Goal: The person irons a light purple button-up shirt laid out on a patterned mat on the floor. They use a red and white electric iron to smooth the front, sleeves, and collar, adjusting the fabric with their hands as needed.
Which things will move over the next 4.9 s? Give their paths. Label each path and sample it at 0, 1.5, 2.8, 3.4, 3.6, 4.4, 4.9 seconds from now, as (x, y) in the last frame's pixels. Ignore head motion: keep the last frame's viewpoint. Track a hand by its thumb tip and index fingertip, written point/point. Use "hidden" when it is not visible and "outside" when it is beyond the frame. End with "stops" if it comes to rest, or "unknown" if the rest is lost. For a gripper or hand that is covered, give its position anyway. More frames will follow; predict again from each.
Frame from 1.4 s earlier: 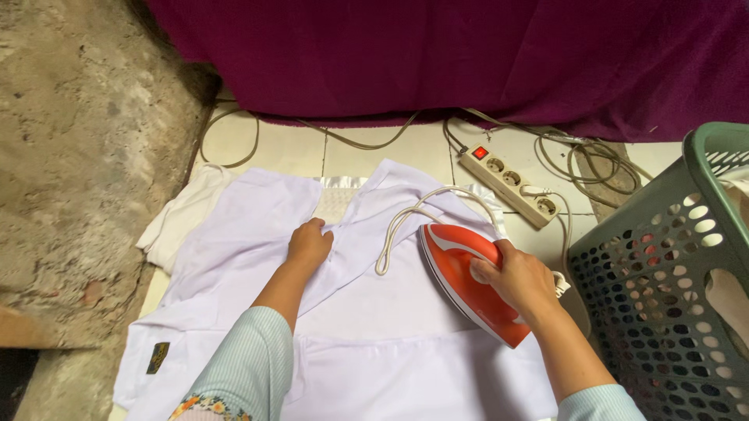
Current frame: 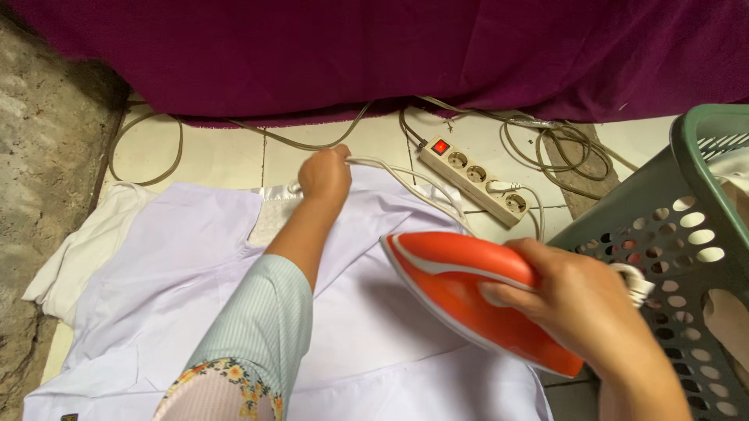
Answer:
red and white electric iron: (482, 298) (396, 197) (401, 275) stops
light purple button-up shirt: (322, 322) (291, 327) (260, 381) (255, 367) (253, 370) (241, 376) (242, 374)
left hand: (337, 161)/(347, 155) (466, 355)/(477, 312) outside/(151, 406) (130, 398)/(161, 375) (138, 390)/(149, 380) (105, 416)/(140, 395) (108, 411)/(122, 377)
right hand: (485, 286)/(505, 264) (401, 195)/(400, 148) (261, 407)/(239, 389) (219, 370)/(224, 362) (218, 374)/(220, 367) outside outside

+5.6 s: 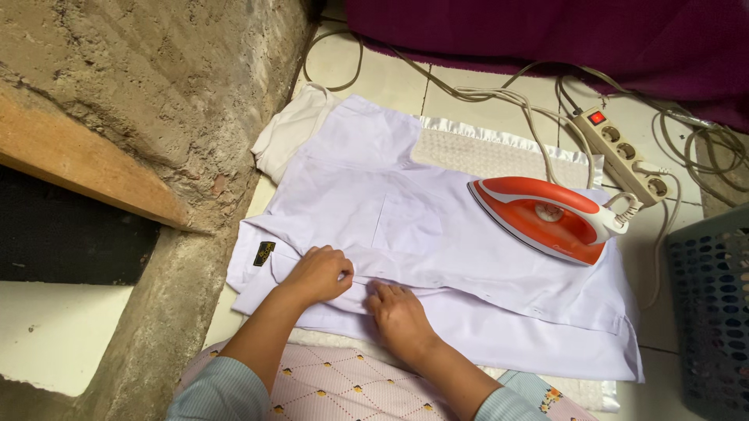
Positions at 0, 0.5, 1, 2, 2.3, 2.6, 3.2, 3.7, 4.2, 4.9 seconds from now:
red and white electric iron: (543, 218) (543, 218) (543, 218) (543, 218) (543, 218) (543, 218) (543, 218) (544, 223) (453, 235) (442, 206)
left hand: (348, 278)/(348, 276) (285, 270)/(296, 261) (292, 269)/(294, 262) (430, 297)/(430, 261) (434, 305)/(435, 266) (428, 305)/(434, 268) (423, 307)/(429, 270) (430, 304)/(432, 272) (426, 301)/(423, 273) (424, 300)/(423, 274)
right hand: (374, 309)/(368, 299) (387, 283)/(388, 272) (388, 287)/(393, 279) (621, 309)/(625, 311) (618, 268)/(626, 266) (605, 211)/(611, 211) (615, 190)/(614, 188) (540, 211)/(558, 197) (446, 227)/(460, 211) (425, 198)/(454, 190)

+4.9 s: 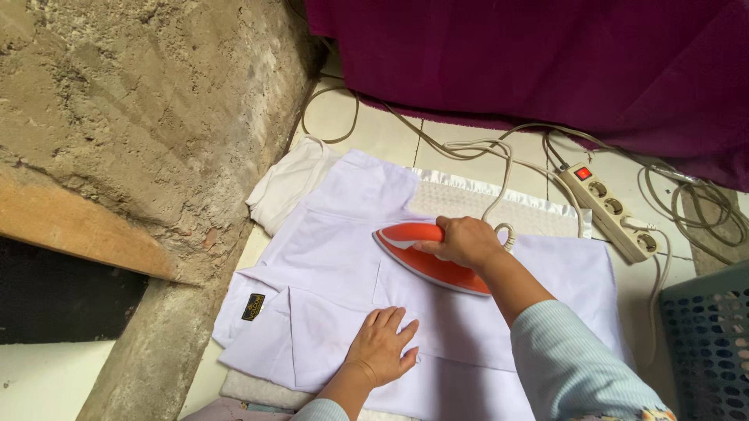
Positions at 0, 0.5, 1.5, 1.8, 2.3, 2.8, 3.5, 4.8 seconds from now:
red and white electric iron: (433, 254) (440, 242) (393, 282) (372, 279) (347, 248) (367, 272) (359, 274) outside
light purple button-up shirt: (407, 297) (407, 297) (407, 297) (407, 297) (407, 297) (413, 315) outside outside
folded white garment: (288, 181) (288, 181) (288, 181) (288, 181) (288, 181) (288, 181) (287, 157) outside
left hand: (414, 351)/(413, 323) (415, 348)/(414, 320) (362, 365)/(350, 315) (363, 363)/(350, 313) (357, 358)/(355, 315) (260, 229)/(256, 243) (290, 144)/(273, 141) outside
right hand: (416, 248)/(445, 240) (425, 231)/(453, 225) (386, 278)/(394, 251) (362, 268)/(374, 246) (336, 243)/(351, 222) (358, 268)/(372, 248) (342, 270)/(367, 234) outside

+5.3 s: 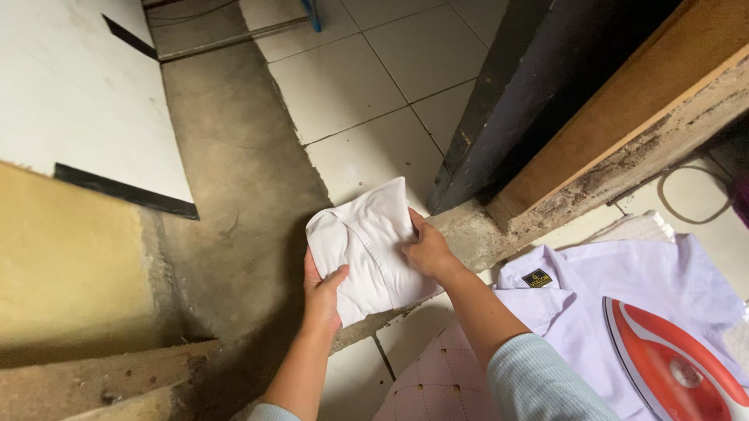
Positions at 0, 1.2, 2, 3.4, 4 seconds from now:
red and white electric iron: (676, 367) (675, 362) (660, 292) (715, 322) outside
light purple button-up shirt: (638, 298) (675, 414) (694, 392) (690, 400) (689, 396)
folded white garment: (369, 251) (424, 246) stops
left hand: (347, 269)/(322, 238) (510, 247)/(513, 223) (504, 231)/(510, 232) (536, 344)/(545, 300) (564, 360)/(588, 353)
right hand: (404, 248)/(408, 209) (644, 345)/(664, 333) (606, 272)/(614, 262) (698, 311)/(709, 301) outside

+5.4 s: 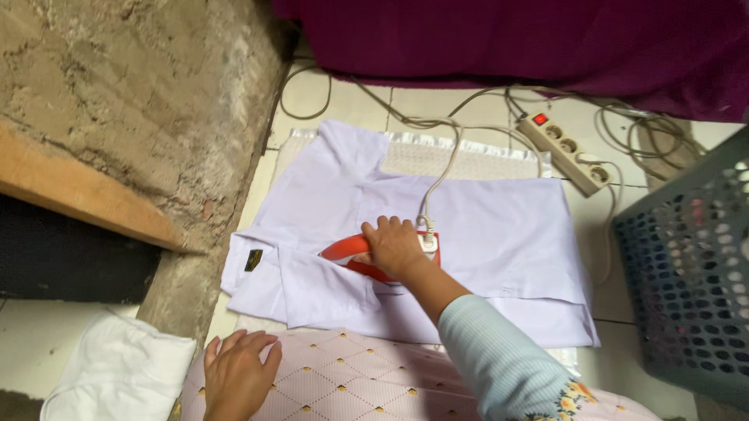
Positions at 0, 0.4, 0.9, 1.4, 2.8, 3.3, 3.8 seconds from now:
red and white electric iron: (377, 255) (389, 273) (381, 262) (390, 261) (464, 227) (474, 227) (442, 222)
left hand: (276, 347)/(272, 342) (281, 355)/(275, 345) (294, 268)/(283, 260) (317, 265)/(315, 252) (311, 269)/(310, 253) stops
right hand: (356, 258)/(369, 232) (466, 387)/(479, 348) (392, 274)/(397, 249) (372, 261)/(391, 244) (451, 214)/(476, 210) (462, 216)/(487, 211) (429, 212)/(451, 208)

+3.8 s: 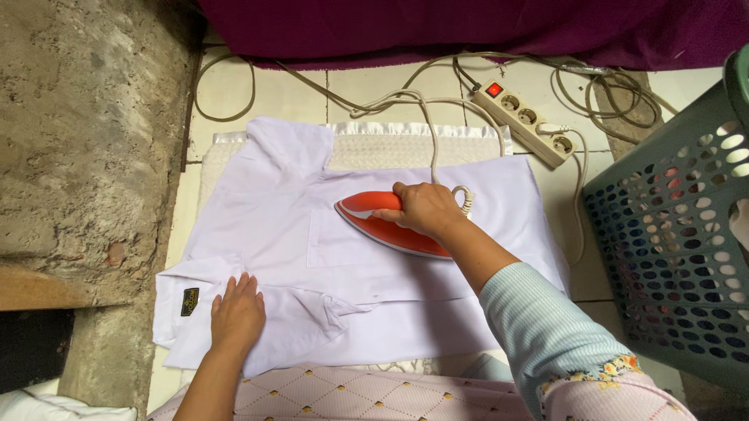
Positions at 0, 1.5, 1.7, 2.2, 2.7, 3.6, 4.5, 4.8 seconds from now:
red and white electric iron: (394, 222) (431, 258) (413, 294) (418, 225) (409, 188) (427, 179) stops
left hand: (260, 296)/(252, 278) (265, 295)/(255, 275) (267, 295)/(259, 272) (307, 332)/(323, 316) (292, 344)/(308, 333) (299, 346)/(312, 310) (299, 339)/(314, 330) (290, 313)/(298, 301)
right hand: (375, 216)/(401, 205) (417, 253)/(446, 237) (394, 295)/(425, 277) (400, 212)/(429, 202) (393, 173)/(423, 168) (377, 275)/(372, 260) (536, 316)/(540, 317) (561, 296)/(559, 287)

